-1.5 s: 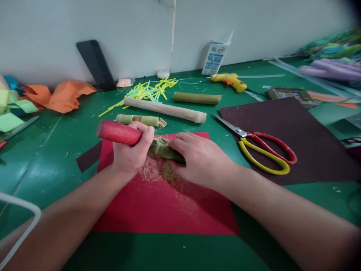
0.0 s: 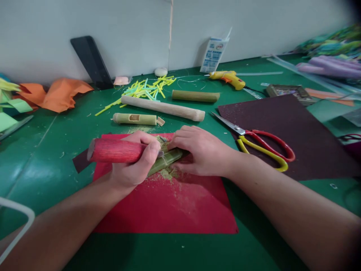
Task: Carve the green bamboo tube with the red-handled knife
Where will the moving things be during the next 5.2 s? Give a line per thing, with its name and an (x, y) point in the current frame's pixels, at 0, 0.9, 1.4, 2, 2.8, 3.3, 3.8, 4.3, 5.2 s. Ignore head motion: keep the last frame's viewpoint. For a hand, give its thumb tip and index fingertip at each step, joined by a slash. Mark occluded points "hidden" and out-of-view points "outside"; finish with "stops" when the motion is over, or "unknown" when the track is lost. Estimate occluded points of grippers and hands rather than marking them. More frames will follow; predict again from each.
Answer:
red-handled carving knife: (121, 151) (126, 152) (128, 151) (128, 151) (126, 149) (131, 149) (126, 140) (133, 145) (134, 135)
green bamboo tube: (166, 160) (166, 160) (166, 160) (166, 159) (164, 162) (169, 153) (167, 152) (169, 154) (172, 151)
left hand: (158, 141)/(158, 151) (160, 146)/(158, 153) (161, 144)/(159, 153) (162, 143)/(161, 152) (159, 143)/(159, 151) (163, 140)/(161, 150) (158, 132)/(156, 144) (163, 137)/(161, 144) (164, 133)/(160, 146)
right hand: (173, 163)/(170, 153) (171, 163)/(166, 154) (172, 162)/(166, 155) (172, 161)/(167, 155) (171, 164)/(165, 155) (169, 158)/(167, 151) (172, 158)/(166, 151) (168, 160)/(171, 155) (167, 152)/(171, 149)

